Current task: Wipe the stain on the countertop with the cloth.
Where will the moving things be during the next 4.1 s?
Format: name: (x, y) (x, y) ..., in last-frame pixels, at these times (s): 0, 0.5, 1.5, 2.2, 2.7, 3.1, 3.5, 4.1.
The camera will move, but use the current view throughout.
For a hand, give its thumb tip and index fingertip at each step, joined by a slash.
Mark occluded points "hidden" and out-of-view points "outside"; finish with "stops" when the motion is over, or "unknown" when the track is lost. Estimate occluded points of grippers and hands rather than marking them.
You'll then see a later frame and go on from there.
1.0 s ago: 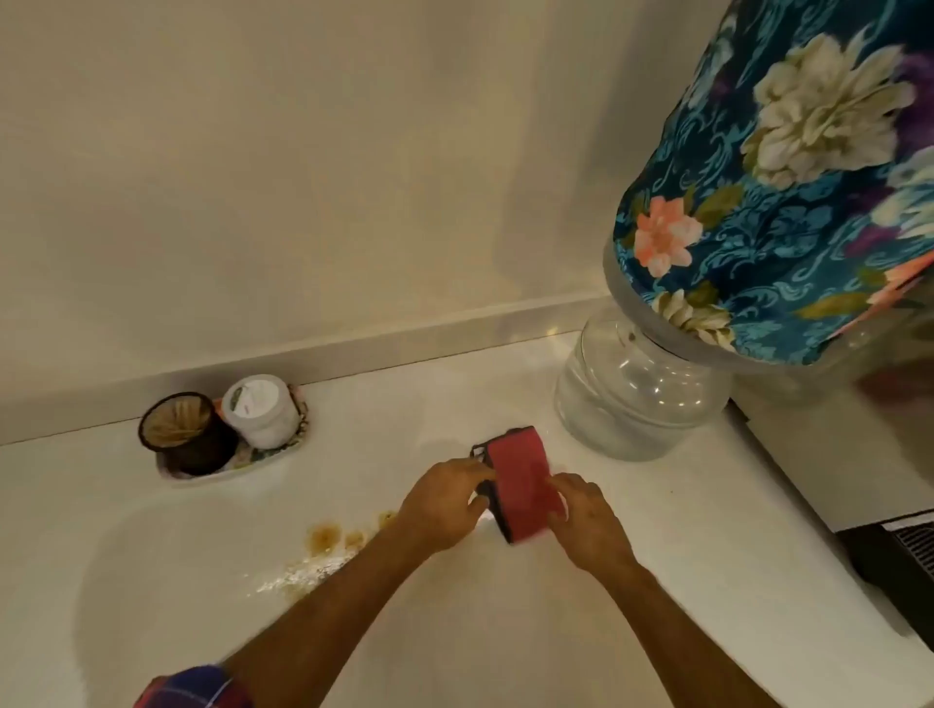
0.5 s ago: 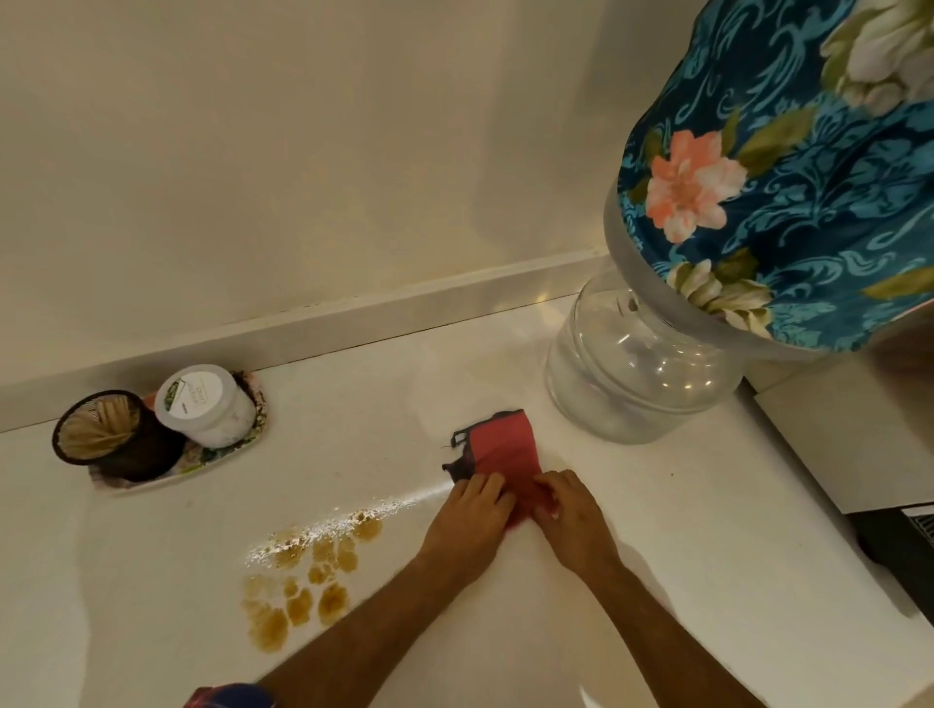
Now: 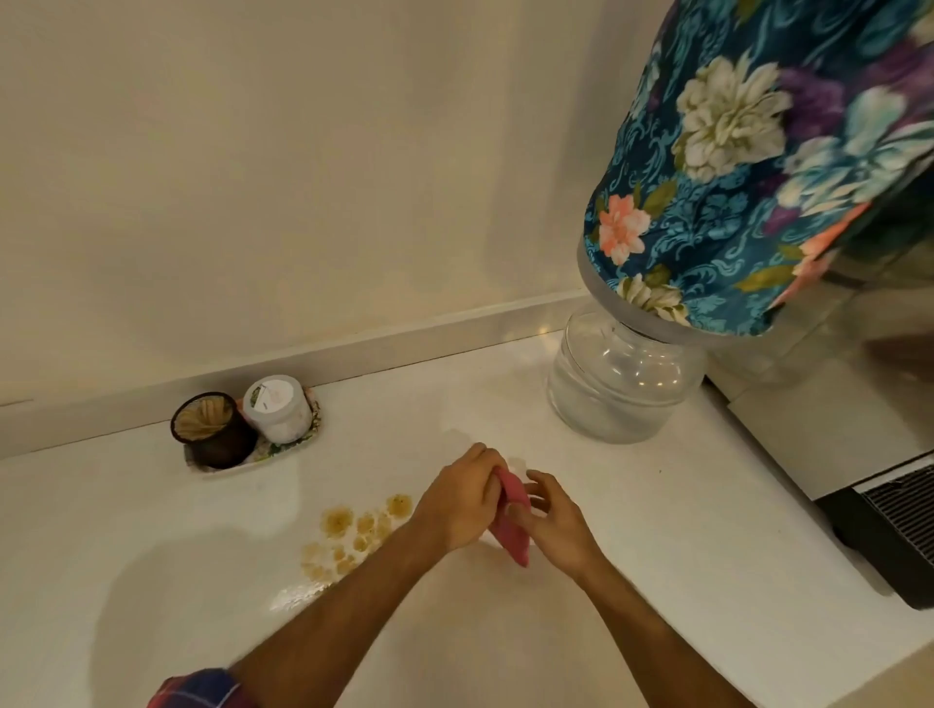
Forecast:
red cloth with dark trim: (509, 515) (474, 602) (458, 572) (458, 511) (335, 473) (431, 508) (392, 528) (256, 523)
left hand: (493, 472)/(505, 476) (427, 525)/(434, 502) (349, 622)/(352, 587) (268, 599)/(243, 551) (269, 597)/(243, 549) (268, 598)/(240, 550) (268, 597)/(242, 549) (262, 592)/(225, 549)
right hand: (508, 506)/(522, 473) (512, 575)/(490, 568) (476, 554)/(462, 525) (424, 544)/(451, 500) (346, 503)/(329, 479) (421, 549)/(428, 509) (351, 551)/(375, 516) (281, 553)/(255, 530)

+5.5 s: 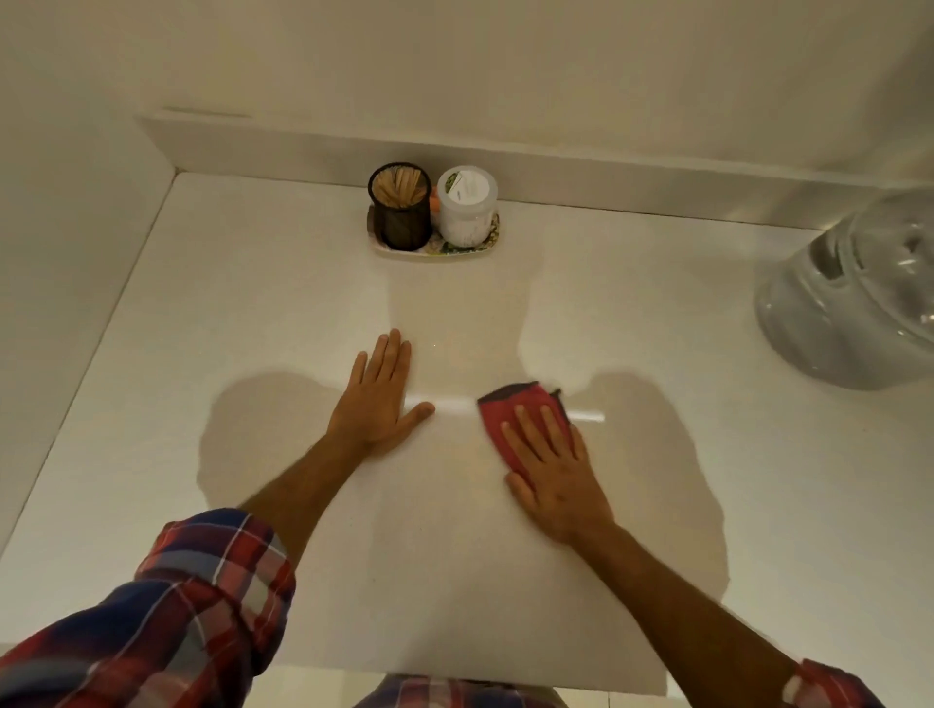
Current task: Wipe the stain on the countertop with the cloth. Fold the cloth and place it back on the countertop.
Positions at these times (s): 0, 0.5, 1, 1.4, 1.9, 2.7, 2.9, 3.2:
red cloth with dark trim: (524, 425) (639, 351) (430, 381) (575, 463) (609, 329) (487, 460) (560, 478) (669, 489)
left hand: (431, 408)/(403, 349) (426, 436)/(395, 372) (416, 426)/(385, 367) (428, 438)/(399, 372) (429, 440)/(398, 372) (416, 433)/(396, 376) (433, 423)/(412, 380) (499, 450)/(495, 414)
right hand: (523, 474)/(522, 422) (600, 374)/(625, 343) (407, 436)/(412, 386) (560, 508)/(566, 454) (571, 359)/(594, 325) (499, 520)/(469, 465) (573, 536)/(544, 480) (700, 509)/(669, 466)

